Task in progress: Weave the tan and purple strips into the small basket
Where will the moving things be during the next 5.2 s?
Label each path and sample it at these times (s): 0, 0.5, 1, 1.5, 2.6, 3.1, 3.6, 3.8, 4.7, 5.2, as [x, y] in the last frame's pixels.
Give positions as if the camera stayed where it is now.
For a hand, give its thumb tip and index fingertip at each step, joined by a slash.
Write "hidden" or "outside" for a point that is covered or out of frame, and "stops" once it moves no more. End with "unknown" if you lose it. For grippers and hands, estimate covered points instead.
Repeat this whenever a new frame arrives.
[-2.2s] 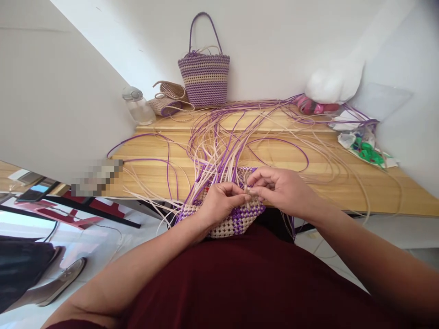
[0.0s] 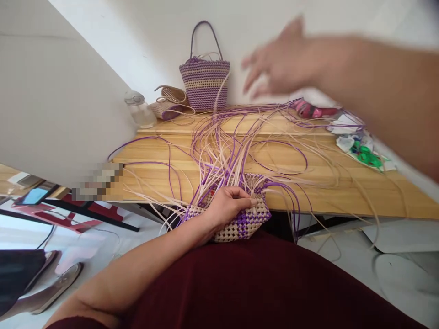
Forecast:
tan weaving strips: [240, 164] [229, 190] [226, 188] [253, 200] [255, 215] [257, 202] [254, 158] [248, 157] [297, 144] [251, 180]
left hand: [262, 200]/[252, 202] [261, 202]/[256, 195] [255, 196]/[254, 191] [254, 197]/[251, 199] [254, 201]/[251, 205] [253, 199]/[251, 199] [253, 199]/[248, 201] [251, 208]/[245, 188] [245, 210]/[250, 199] [248, 207]/[252, 200]
right hand: [238, 118]/[250, 123] [240, 190]/[242, 196] [239, 188]/[237, 195] [259, 211]/[257, 206] [257, 224]/[263, 233] [262, 191]/[251, 190] [267, 138]/[267, 141] [255, 158]/[254, 160] [307, 151]/[311, 152] [257, 185]/[255, 185]

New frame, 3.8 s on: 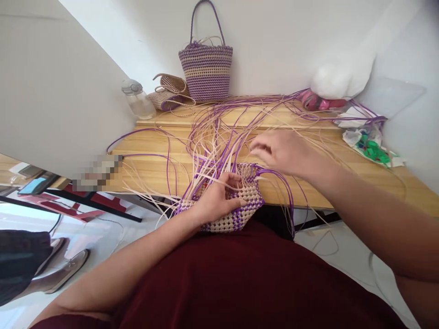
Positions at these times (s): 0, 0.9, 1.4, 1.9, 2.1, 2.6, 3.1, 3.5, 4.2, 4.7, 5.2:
tan weaving strips: [246, 151] [298, 138] [248, 175] [247, 169] [247, 172] [242, 187] [246, 192] [247, 200] [243, 190] [242, 191] [246, 192]
left hand: [247, 203]/[243, 183] [241, 205]/[247, 194] [245, 202]/[249, 195] [246, 201]/[245, 197] [246, 203]/[246, 199] [249, 198]/[243, 201] [246, 196]/[243, 199] [248, 197]/[244, 196] [247, 198]/[240, 190] [246, 187]/[237, 193] [246, 190]/[238, 193]
right hand: [253, 153]/[252, 154] [308, 145]/[312, 147] [254, 180]/[252, 180] [256, 172]/[244, 171] [260, 178]/[243, 174] [251, 195]/[236, 176] [247, 203]/[239, 176] [249, 200]/[255, 203] [253, 188]/[250, 190] [248, 188]/[254, 196] [250, 193]/[257, 200]

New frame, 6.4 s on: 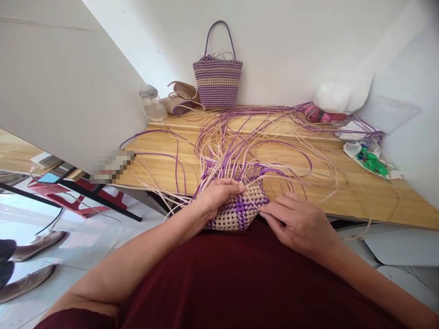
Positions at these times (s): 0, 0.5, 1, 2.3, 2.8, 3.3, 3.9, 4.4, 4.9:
tan weaving strips: [255, 190] [251, 200] [246, 188] [251, 183] [253, 194] [249, 185] [244, 185] [224, 177] [222, 169]
left hand: [250, 187]/[243, 189] [254, 194]/[245, 192] [255, 194]/[246, 193] [253, 191]/[246, 191] [253, 191]/[246, 192] [253, 191]/[247, 193] [253, 194]/[247, 193] [255, 192]/[253, 183] [256, 191]/[250, 192]
right hand: [269, 211]/[263, 211] [261, 207]/[251, 210] [248, 184]/[245, 184] [256, 178]/[254, 181] [264, 199]/[261, 209] [252, 186]/[252, 186] [251, 185]/[244, 185] [225, 178]/[233, 182] [225, 172]/[227, 178]

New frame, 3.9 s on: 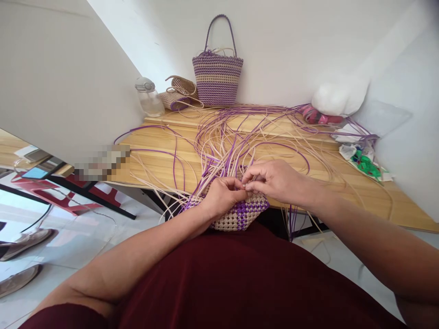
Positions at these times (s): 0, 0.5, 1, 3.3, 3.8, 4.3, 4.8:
tan weaving strips: [244, 185] [223, 176] [221, 168] [283, 131] [238, 159] [236, 184] [235, 155]
left hand: [252, 194]/[246, 193] [254, 193]/[253, 183] [255, 192]/[249, 192] [254, 192]/[247, 194] [256, 195]/[249, 196] [258, 198]/[253, 192] [254, 185]/[253, 188]
right hand: [250, 185]/[244, 185] [224, 178]/[232, 182] [226, 172]/[227, 178] unknown

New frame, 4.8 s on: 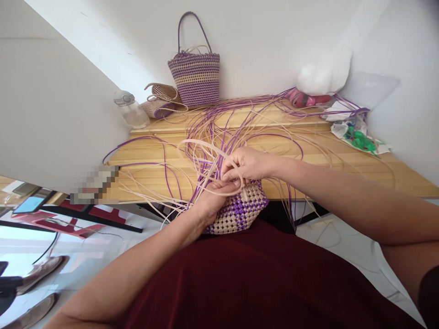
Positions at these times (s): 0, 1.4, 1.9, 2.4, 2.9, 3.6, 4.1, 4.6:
tan weaving strips: [219, 155] [232, 164] [241, 179] [241, 196] [243, 192] [239, 154] [233, 115] [238, 130]
left hand: [243, 182]/[244, 185] [241, 190]/[241, 193] [242, 192]/[242, 197] [246, 193]/[241, 195] [249, 190]/[244, 194] [248, 191]/[244, 197] [246, 187]/[241, 193] [244, 197]/[237, 186]
right hand: [224, 179]/[224, 181] [246, 195]/[248, 195] [252, 208]/[251, 211] [252, 211]/[252, 215] [249, 185]/[249, 191] [243, 149]/[250, 150] [250, 14]/[210, 75] [244, 129]/[249, 135]

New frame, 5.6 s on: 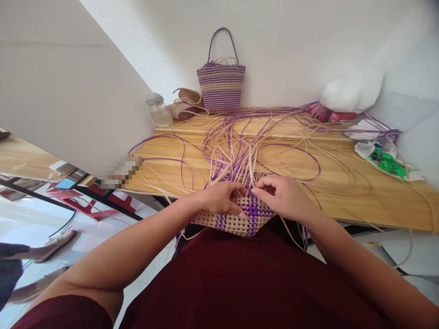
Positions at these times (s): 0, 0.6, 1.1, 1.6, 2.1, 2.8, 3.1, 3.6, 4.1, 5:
tan weaving strips: [252, 172] [264, 171] [253, 165] [253, 165] [253, 165] [253, 165] [253, 165] [253, 165] [253, 165] [258, 163]
purple weaving strips: [248, 183] [256, 183] [253, 184] [256, 171] [253, 177] [257, 182] [260, 179] [251, 190] [255, 195] [253, 193]
left hand: [248, 220]/[248, 199] [259, 200]/[252, 196] [258, 202]/[252, 198] [260, 201]/[253, 199] [261, 199]/[254, 196] [260, 200]/[253, 200] [259, 204]/[253, 203] [261, 199]/[252, 204] stops
right hand: [255, 189]/[260, 196] [261, 184]/[263, 189] [258, 187]/[255, 194] [257, 184]/[258, 187] [261, 183]/[250, 180] [268, 175]/[258, 176] [271, 188]/[262, 185] [259, 207]/[246, 186] [263, 203]/[253, 189] [260, 184]/[268, 187]

